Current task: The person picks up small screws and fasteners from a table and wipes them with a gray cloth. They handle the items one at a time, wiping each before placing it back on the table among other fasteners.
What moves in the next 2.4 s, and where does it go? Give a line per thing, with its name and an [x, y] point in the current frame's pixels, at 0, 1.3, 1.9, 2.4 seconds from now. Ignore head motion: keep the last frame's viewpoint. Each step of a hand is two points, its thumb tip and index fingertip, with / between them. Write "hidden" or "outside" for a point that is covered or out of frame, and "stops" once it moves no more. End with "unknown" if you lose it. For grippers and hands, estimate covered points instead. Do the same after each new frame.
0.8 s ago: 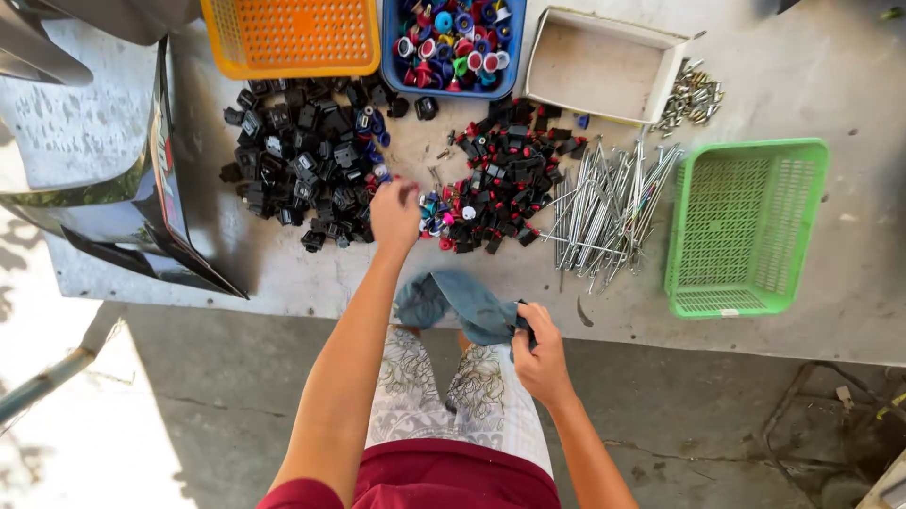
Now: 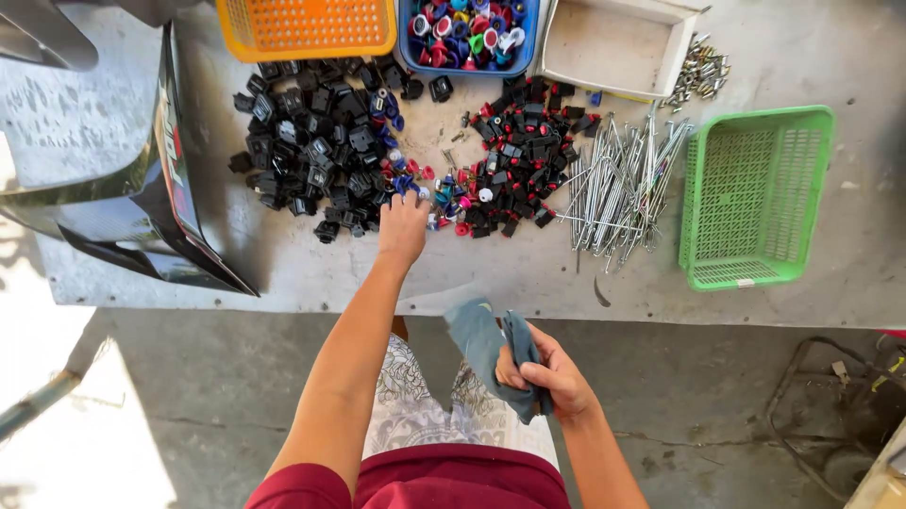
blue-gray cloth: [498, 353] [454, 362] [517, 330] [518, 323]
small silver fastener: [432, 222] [441, 227] [432, 212] [452, 239]
left hand: [416, 222]/[421, 211] [445, 239]/[436, 217] [434, 231]/[441, 211] [444, 247]/[445, 241]
right hand: [520, 368]/[496, 335] [484, 330]/[467, 326] [532, 304]/[520, 304] [530, 298]/[516, 295]

